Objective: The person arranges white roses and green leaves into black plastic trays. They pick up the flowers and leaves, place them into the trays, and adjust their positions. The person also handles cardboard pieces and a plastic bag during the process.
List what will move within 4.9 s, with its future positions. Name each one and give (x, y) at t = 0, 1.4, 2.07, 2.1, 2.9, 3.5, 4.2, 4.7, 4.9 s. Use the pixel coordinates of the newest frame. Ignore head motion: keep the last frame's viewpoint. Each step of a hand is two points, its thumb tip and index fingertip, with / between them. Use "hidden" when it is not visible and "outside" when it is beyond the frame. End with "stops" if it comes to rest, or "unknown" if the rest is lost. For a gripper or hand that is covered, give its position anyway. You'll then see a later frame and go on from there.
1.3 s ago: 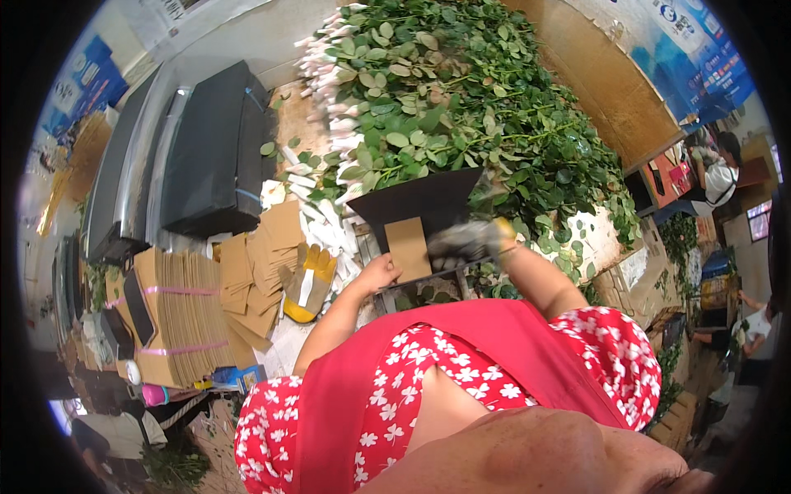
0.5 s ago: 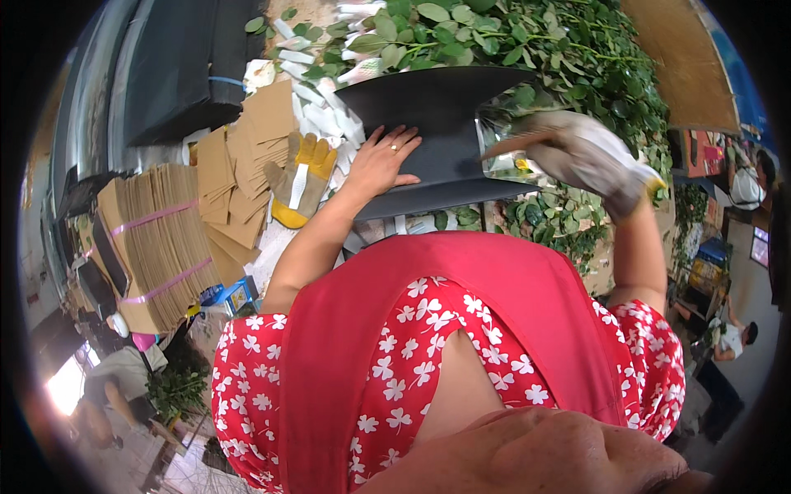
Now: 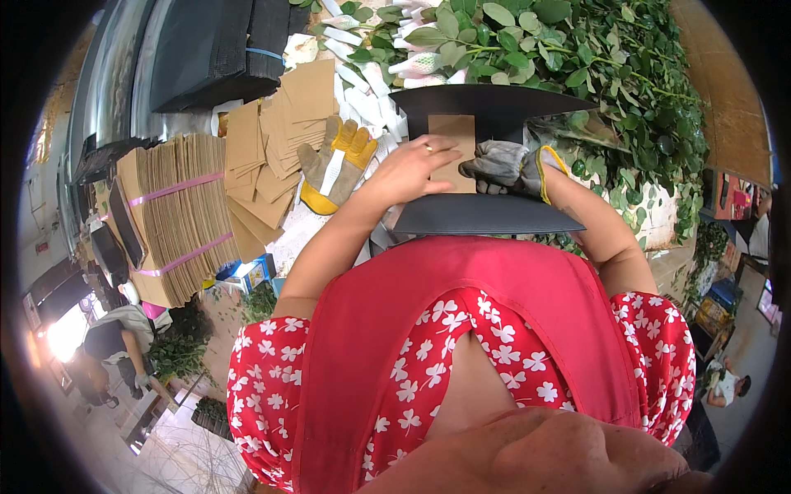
bunch of pink roses: hidden hidden hidden hidden outside outside (669, 31) hidden hidden
left hand: (440, 186)/(450, 157) (442, 191)/(453, 172) (436, 195)/(449, 177) (436, 194)/(450, 176) outside (469, 0)/outside outside (457, 108)/(477, 89) (461, 71)/(473, 51)
right hand: (464, 170)/(476, 180) (597, 69)/(584, 40) (561, 43)/(550, 9) (561, 53)/(549, 19) (582, 6)/outside outside (661, 9)/outside (694, 159)/(694, 118) (682, 157)/(686, 115)

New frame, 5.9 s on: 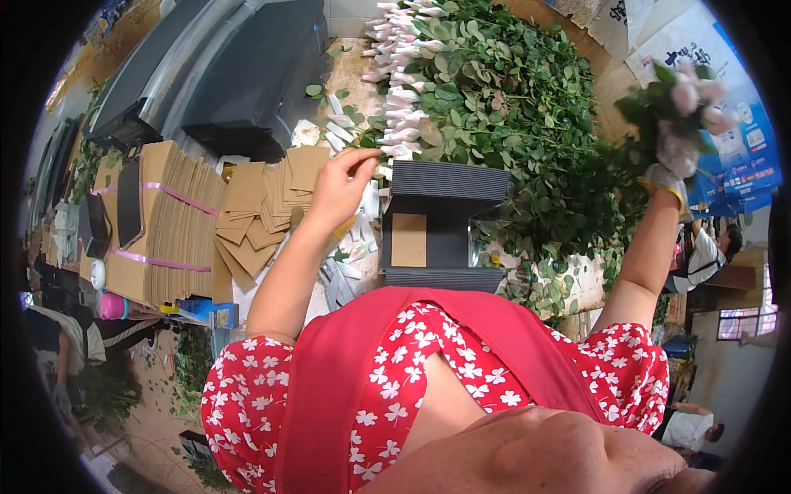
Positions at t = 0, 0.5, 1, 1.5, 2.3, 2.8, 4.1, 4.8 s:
bunch of pink roses: (655, 136) (475, 193) (460, 201) (464, 203) (463, 201) (447, 211) (679, 177) (629, 182)
left hand: (380, 159)/(383, 144) (400, 191)/(407, 176) (416, 229)/(425, 216) (407, 232)/(417, 218) (361, 223)/(359, 204) (384, 274)/(390, 249) (386, 276)/(383, 235) (413, 234)/(414, 229)
right hand: (637, 110)/(643, 99) (476, 188)/(475, 163) (465, 201)/(458, 177) (463, 201)/(459, 178) (467, 196)/(452, 173) (467, 196)/(448, 175) (639, 155)/(642, 130) (642, 154)/(633, 147)

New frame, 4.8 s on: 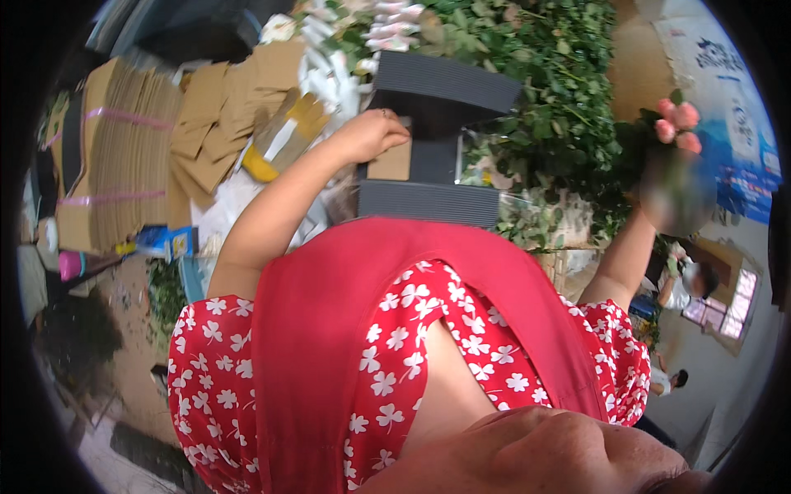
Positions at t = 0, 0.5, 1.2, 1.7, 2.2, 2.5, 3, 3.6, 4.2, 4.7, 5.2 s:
small brown cardboard piece: (391, 154) (393, 141) (372, 127) (372, 127) (372, 127) (372, 127) (372, 127) hidden hidden hidden hidden
bunch of pink roses: (661, 148) (593, 167) (447, 170) (448, 168) (452, 170) (442, 162) (444, 160) (427, 164) (424, 164) (409, 170) (412, 166)
left hand: (401, 144)/(402, 138) (378, 160)/(382, 147) (379, 197)/(389, 186) (382, 194)/(393, 175) (381, 193)/(392, 168) (383, 194)/(386, 173) (386, 187)/(391, 168) (384, 173)/(385, 152) (385, 161)/(391, 151) (385, 163)/(391, 155) (386, 162)/(394, 138)
right hand: (683, 128)/(675, 116) (589, 150)/(583, 138) (456, 180)/(456, 165) (469, 175)/(463, 159) (491, 183)/(486, 166) (453, 172)/(451, 155) (475, 161)/(463, 143) (440, 156)/(434, 143) (467, 176)/(449, 135) (425, 165)/(422, 146) (422, 136)/(424, 127)

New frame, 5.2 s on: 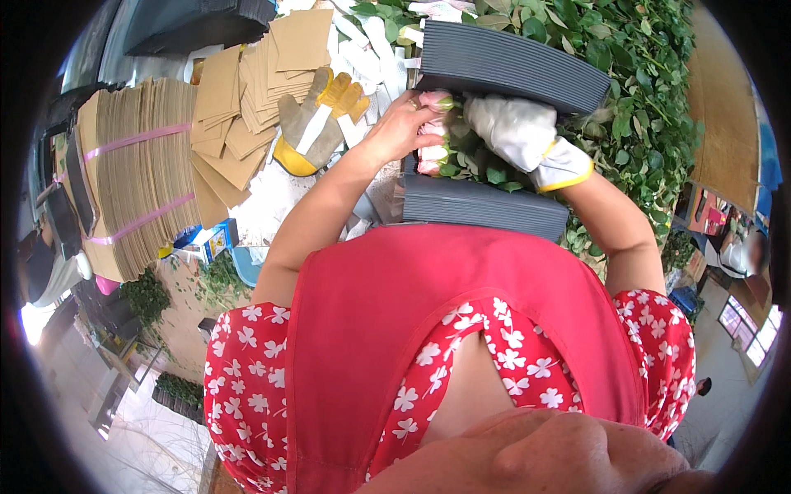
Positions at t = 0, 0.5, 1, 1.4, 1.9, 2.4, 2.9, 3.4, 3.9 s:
bunch of pink roses: (467, 148) (464, 152) (463, 146) (459, 151) (451, 142) (478, 133) (501, 136) (511, 145) hidden
black corrugated divider sheet: hidden hidden hidden hidden hidden hidden hidden outside (502, 59)
left hand: (439, 140)/(447, 113) (434, 148)/(439, 122) (437, 144)/(441, 116) (434, 136)/(435, 114) (430, 160)/(434, 132) (431, 155)/(439, 127) (443, 161)/(459, 129) (438, 158)/(451, 128) (421, 143)/(422, 130)
right hand: (480, 118)/(481, 107) (473, 113)/(455, 99) (479, 122)/(459, 99) (459, 133)/(453, 122) (470, 159)/(467, 149) (484, 205)/(470, 182) (439, 71)/(425, 48) outside (526, 173)/(506, 159)

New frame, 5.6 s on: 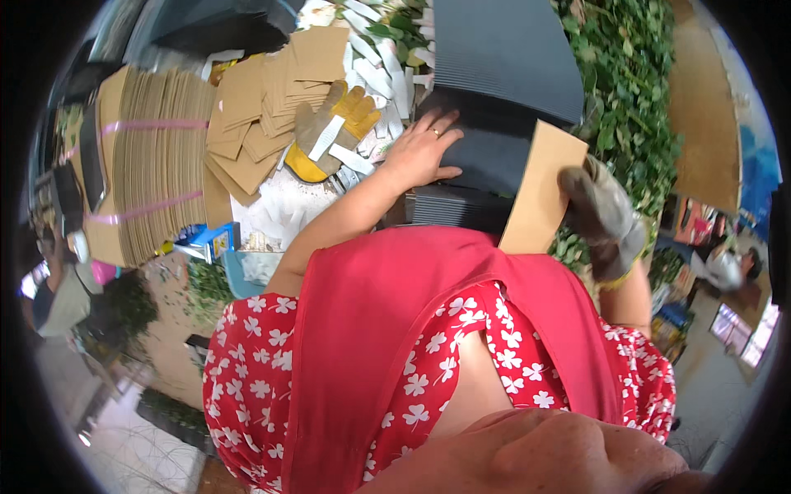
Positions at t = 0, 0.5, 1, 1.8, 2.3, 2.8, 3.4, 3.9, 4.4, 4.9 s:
black corrugated divider sheet: (494, 99) (478, 97) (481, 94) (511, 79) (515, 53) (506, 96) stops
small brown cardboard piece: (541, 191) (481, 142) (483, 143) (507, 146) (614, 204) (614, 204) (498, 149) (484, 152) (470, 143) (465, 127)
leafy rose with white net sleeve: hidden hidden hidden hidden hidden hidden hidden (662, 7) (688, 32) (613, 218)
cluster of net-sleeved roses: hidden hidden hidden hidden (580, 48) (554, 43) (525, 68) stops
left hand: (454, 170)/(459, 135) (415, 157)/(406, 161) (419, 169)/(406, 161) (440, 187)/(445, 167) (511, 117)/(542, 95) (504, 162)/(513, 147) (433, 165)/(438, 161) (433, 163)/(439, 160) (423, 159)/(429, 156) (425, 160)/(431, 155)
right hand: (577, 176)/(573, 148) (470, 134)/(477, 139) (468, 132)/(476, 132) (579, 123)/(578, 93) (610, 81)/(600, 49) (625, 104)/(630, 62) (606, 68)/(602, 56) (689, 62)/(688, 55) (663, 74)/(662, 70) (579, 177)/(577, 153)

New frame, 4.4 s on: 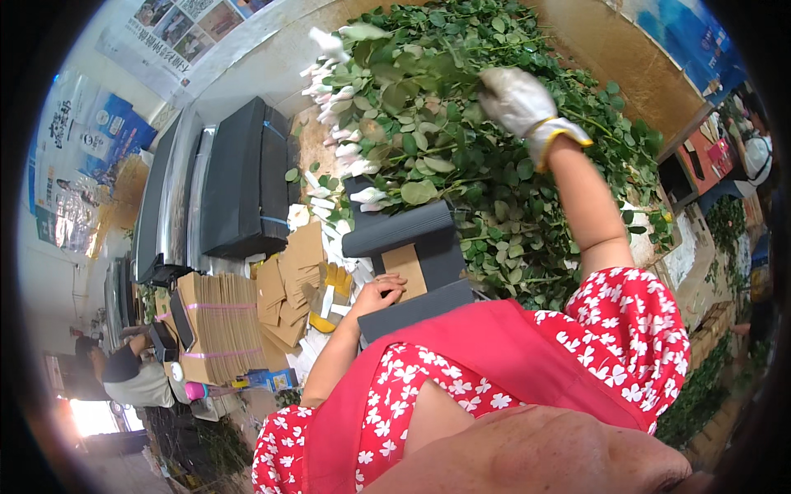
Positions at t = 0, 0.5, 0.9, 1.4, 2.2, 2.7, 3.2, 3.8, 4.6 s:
leafy rose with white net sleeve: (414, 68) (451, 272) (441, 266) (412, 288) stops
leafy rose with white net sleeve: hidden (414, 161) (415, 147) (441, 282) (451, 276) (444, 268) (449, 269) (437, 270) (437, 270)
leafy roses with white net sleeves: hidden hidden hidden hidden (476, 138) (480, 148) (444, 150) (439, 259) (452, 262)
left hand: (398, 294)/(402, 289) (394, 294)/(404, 288) (405, 309)/(410, 291) (397, 285)/(398, 272) (403, 309)/(403, 280) (398, 302)/(402, 276) (395, 302)/(401, 276) (395, 298)/(397, 274) (401, 293)/(400, 276)
right hand: (483, 99)/(485, 93) (512, 239)/(503, 220) (464, 140)/(460, 127) (506, 265)/(498, 254) (525, 175)/(518, 147) (530, 133)/(537, 118) (492, 179)/(499, 166) (480, 254)/(478, 247) (516, 272)/(517, 253)

